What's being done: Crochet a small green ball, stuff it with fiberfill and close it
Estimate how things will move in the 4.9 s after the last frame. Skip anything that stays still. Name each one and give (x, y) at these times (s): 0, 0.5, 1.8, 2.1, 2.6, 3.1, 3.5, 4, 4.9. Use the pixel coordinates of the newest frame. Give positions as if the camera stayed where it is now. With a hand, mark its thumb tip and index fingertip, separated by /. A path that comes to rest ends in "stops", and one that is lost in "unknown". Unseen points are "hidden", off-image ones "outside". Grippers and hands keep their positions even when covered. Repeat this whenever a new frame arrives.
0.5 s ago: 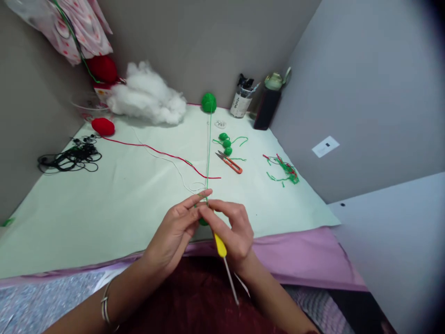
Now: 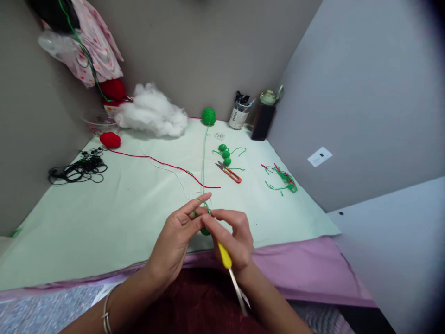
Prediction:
yellow-handled crochet hook: (225, 256) (247, 220) (256, 213) (233, 246) (245, 215) (251, 209) (243, 219) (199, 204) (153, 175)
small green crocheted ball: (206, 230) (206, 227) (199, 226) (209, 234) (205, 229) (198, 227) (205, 232) (171, 207) (150, 195)
orange thread snips: (229, 173) (229, 173) (229, 173) (229, 173) (229, 173) (229, 173) (229, 173) (229, 172) (190, 182)
left hand: (213, 211)/(212, 194) (213, 215)/(210, 193) (209, 212)/(210, 197) (214, 215)/(213, 197) (214, 219)/(213, 201) (208, 214)/(209, 200) (214, 217)/(214, 203) (181, 189)/(176, 193) (152, 170)/(140, 174)
right hand: (212, 224)/(201, 217) (223, 214)/(214, 210) (235, 209)/(226, 211) (215, 222)/(207, 214) (222, 211)/(215, 213) (238, 205)/(231, 206) (219, 214)/(212, 213) (219, 184)/(214, 178) (186, 186)/(194, 182)

